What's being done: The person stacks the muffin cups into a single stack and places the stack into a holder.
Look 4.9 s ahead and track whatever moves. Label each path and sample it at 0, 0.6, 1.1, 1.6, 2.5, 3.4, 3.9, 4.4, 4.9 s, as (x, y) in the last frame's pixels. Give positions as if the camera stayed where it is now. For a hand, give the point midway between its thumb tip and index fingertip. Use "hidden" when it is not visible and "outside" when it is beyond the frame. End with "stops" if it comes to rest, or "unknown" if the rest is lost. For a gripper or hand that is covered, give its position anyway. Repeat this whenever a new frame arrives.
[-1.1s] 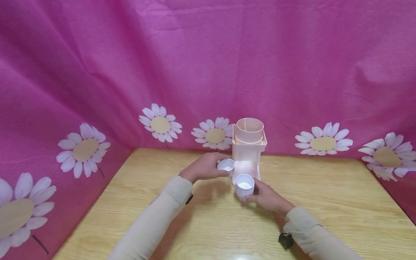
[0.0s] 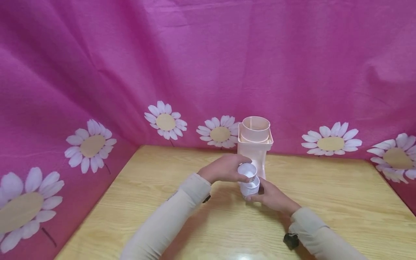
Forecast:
stack of white paper muffin cups: (250, 188) (250, 189) (249, 189) (249, 186) (250, 186) (256, 188) (258, 188) (263, 185) (269, 181)
left hand: (251, 173) (252, 177) (252, 177) (249, 172) (235, 176) (244, 172) (246, 177) stops
right hand: (247, 185) (247, 185) (247, 185) (247, 185) (248, 187) (253, 188) (255, 188) (260, 186) (267, 180)

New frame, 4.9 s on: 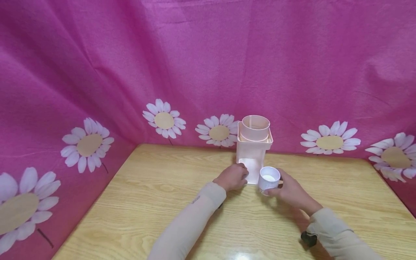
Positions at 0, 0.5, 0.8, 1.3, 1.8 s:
stack of white paper muffin cups: (268, 181) (284, 170) (291, 158) (299, 132) (281, 106)
right hand: (266, 179) (280, 165) (287, 152) (294, 127) (280, 103)

